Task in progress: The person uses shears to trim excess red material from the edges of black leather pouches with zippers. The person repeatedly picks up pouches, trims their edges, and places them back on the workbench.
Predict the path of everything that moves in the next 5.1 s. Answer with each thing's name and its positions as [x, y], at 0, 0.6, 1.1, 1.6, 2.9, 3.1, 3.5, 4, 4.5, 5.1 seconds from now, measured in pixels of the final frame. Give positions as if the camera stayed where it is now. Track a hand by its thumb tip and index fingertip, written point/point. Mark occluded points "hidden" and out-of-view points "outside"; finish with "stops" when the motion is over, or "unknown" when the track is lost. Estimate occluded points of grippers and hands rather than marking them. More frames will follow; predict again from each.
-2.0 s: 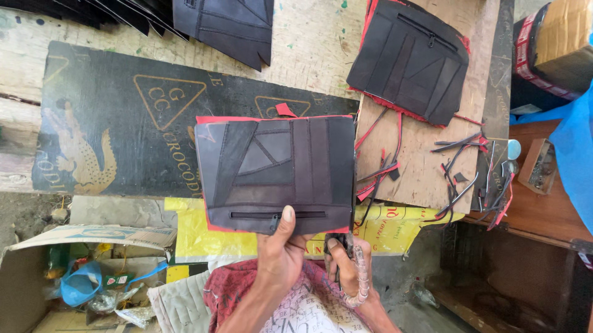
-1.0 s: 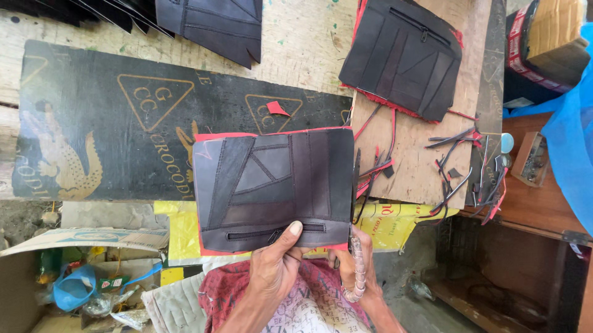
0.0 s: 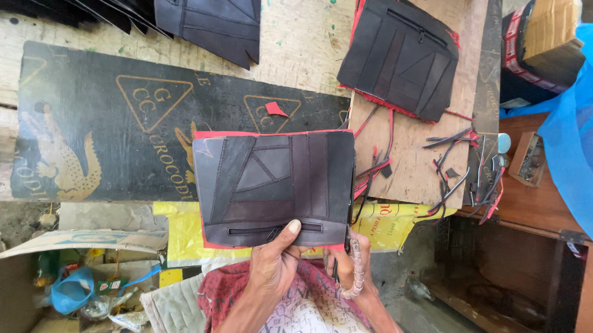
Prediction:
black leather zippered pouch with red backing: [275, 190] [277, 198] [285, 199] [306, 171] [289, 135] [289, 135] [289, 134] [294, 129] [298, 131] [299, 130]
metal shears with wrapped handle: [349, 231] [352, 228] [359, 226] [426, 189] [364, 185] [372, 183] [371, 179] [348, 238] stops
left hand: [292, 225]/[298, 214] [293, 232]/[296, 217] [296, 236]/[296, 217] [281, 208]/[275, 171] [303, 189]/[305, 178] [305, 190]/[305, 175] [304, 188]/[304, 176] [321, 173]/[315, 162] [324, 175]/[318, 166] [327, 175]/[321, 168]
right hand: [330, 240]/[327, 249] [337, 236]/[333, 237] [338, 232]/[335, 240] [388, 204]/[390, 199] [340, 207]/[341, 211] [343, 204]/[341, 207] [341, 201]/[340, 205] [332, 262]/[325, 252] [332, 254]/[329, 248] [332, 251]/[332, 256]

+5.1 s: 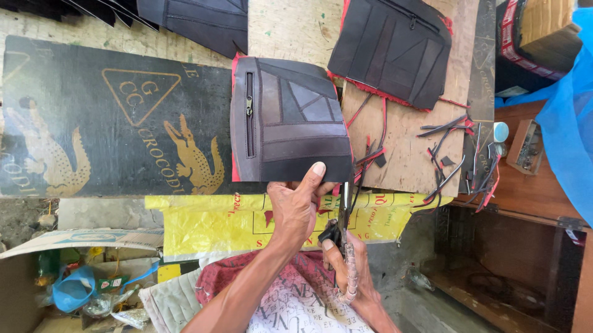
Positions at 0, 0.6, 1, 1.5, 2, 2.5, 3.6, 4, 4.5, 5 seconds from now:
black leather zippered pouch with red backing: [290, 121] [291, 124] [291, 122] [291, 123] [290, 125] [291, 133] [279, 141] [271, 133] [265, 138] [265, 140]
left hand: [319, 165]/[313, 159] [320, 169]/[313, 161] [319, 169]/[310, 159] [318, 170]/[309, 159] [319, 171]/[311, 160] [320, 182]/[312, 170] [256, 170]/[261, 149] [253, 175]/[256, 157] [253, 186]/[253, 165] [250, 185]/[251, 158]
right hand: [327, 242]/[327, 248] [330, 243]/[328, 252] [327, 249]/[326, 250] [330, 244]/[328, 251] [329, 247]/[327, 257] [329, 243]/[327, 252] [323, 251]/[332, 261] [321, 250]/[329, 265] [326, 249]/[323, 256] [322, 250]/[321, 255]

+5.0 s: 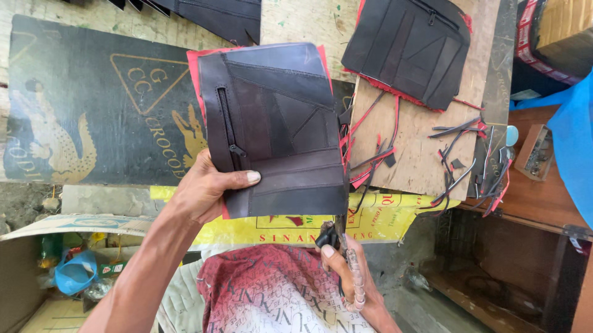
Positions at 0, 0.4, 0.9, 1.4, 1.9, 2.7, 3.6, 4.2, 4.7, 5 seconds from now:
black leather zippered pouch with red backing: [273, 132] [276, 138] [278, 144] [275, 144] [285, 165] [287, 172] [290, 183] [291, 187] [287, 194] [288, 204]
metal shears with wrapped handle: [341, 231] [340, 234] [339, 238] [342, 241] [349, 253] [352, 257] [355, 258] [357, 259] [356, 261] [357, 265]
left hand: [256, 178]/[259, 151] [258, 182]/[260, 156] [259, 185]/[262, 156] [258, 182]/[261, 162] [264, 196]/[268, 175] [260, 192]/[265, 174] [266, 204]/[271, 187] [269, 207]/[274, 189] [257, 196]/[264, 177] [266, 198]/[271, 178]
right hand: [326, 247]/[324, 252] [327, 247]/[326, 256] [326, 250]/[326, 263] [324, 251]/[327, 267] [332, 251]/[328, 256] [333, 257]/[330, 263] [335, 256]/[332, 254] [344, 257]/[345, 244] [343, 259]/[347, 247] [337, 270]/[343, 245]

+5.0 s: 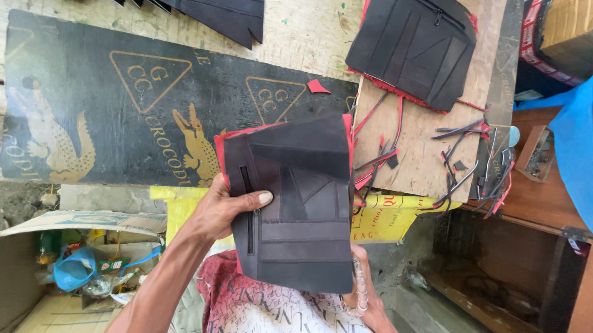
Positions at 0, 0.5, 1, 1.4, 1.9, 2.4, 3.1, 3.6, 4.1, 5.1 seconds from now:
black leather zippered pouch with red backing: [290, 203] [292, 212] [292, 212] [293, 214] [293, 217] [297, 231] [296, 230] [300, 240] [301, 240] [270, 222]
metal shears with wrapped handle: [358, 265] [358, 264] [357, 262] [357, 264] [356, 262] [359, 260] [357, 258] [362, 254] [361, 254] [393, 184]
left hand: [269, 197]/[274, 177] [270, 203]/[276, 184] [270, 202]/[277, 185] [271, 204]/[276, 183] [271, 202]/[274, 184] [276, 213]/[279, 193] [274, 213]/[278, 194] [279, 222]/[283, 200] [279, 221]/[283, 199] [258, 182]/[274, 139]
right hand: [338, 269]/[344, 244] [326, 255]/[328, 246] [328, 254]/[330, 250] [328, 257]/[335, 258] [333, 253]/[333, 258] [337, 248]/[338, 246] [334, 251]/[341, 256] [334, 249]/[336, 243] [338, 242]/[337, 246] [370, 200]/[370, 202]

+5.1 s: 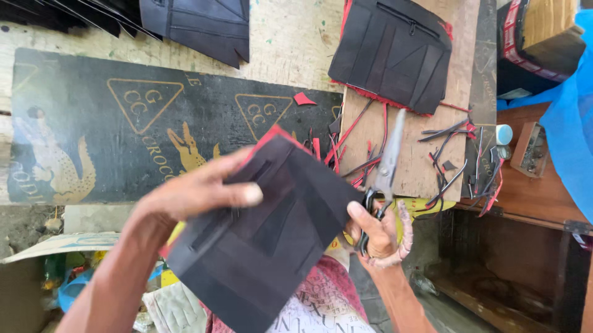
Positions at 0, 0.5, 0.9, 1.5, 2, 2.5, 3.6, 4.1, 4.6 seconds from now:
black leather zippered pouch with red backing: [264, 233] [276, 155] [273, 153] [265, 147] [252, 154] [252, 150] [233, 131] stops
metal shears with wrapped handle: [381, 190] [383, 186] [375, 185] [371, 184] [359, 178] [365, 174] [318, 220] stops
left hand: [247, 195]/[263, 155] [199, 214]/[221, 196] [317, 251]/[325, 250] [254, 198]/[259, 182] [289, 193]/[288, 175] [294, 189]/[295, 172] [289, 166]/[277, 141] [289, 166]/[281, 144] [291, 167]/[283, 147]
right hand: [360, 206]/[361, 209] [352, 189]/[354, 204] [345, 190]/[348, 205] [333, 203]/[340, 214] [330, 203]/[330, 203] [337, 197]/[333, 198] [306, 238]/[307, 242] [308, 235]/[307, 241] [313, 238]/[311, 244]

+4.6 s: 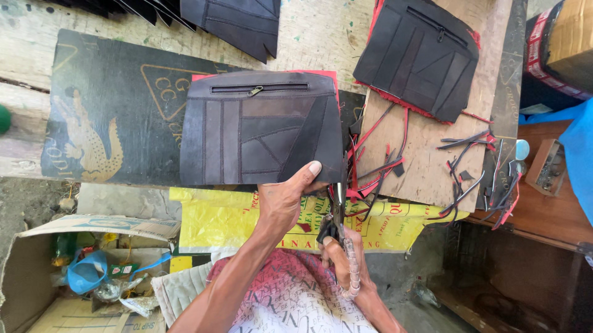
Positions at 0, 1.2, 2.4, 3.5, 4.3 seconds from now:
black leather zippered pouch with red backing: [262, 129] [262, 149] [277, 171] [278, 178] [281, 174]
metal shears with wrapped handle: [337, 220] [341, 225] [349, 236] [354, 239] [357, 242]
left hand: [315, 167]/[308, 146] [317, 191]/[307, 179] [316, 210]/[311, 193] [312, 219]/[307, 203] [303, 212]/[301, 203]

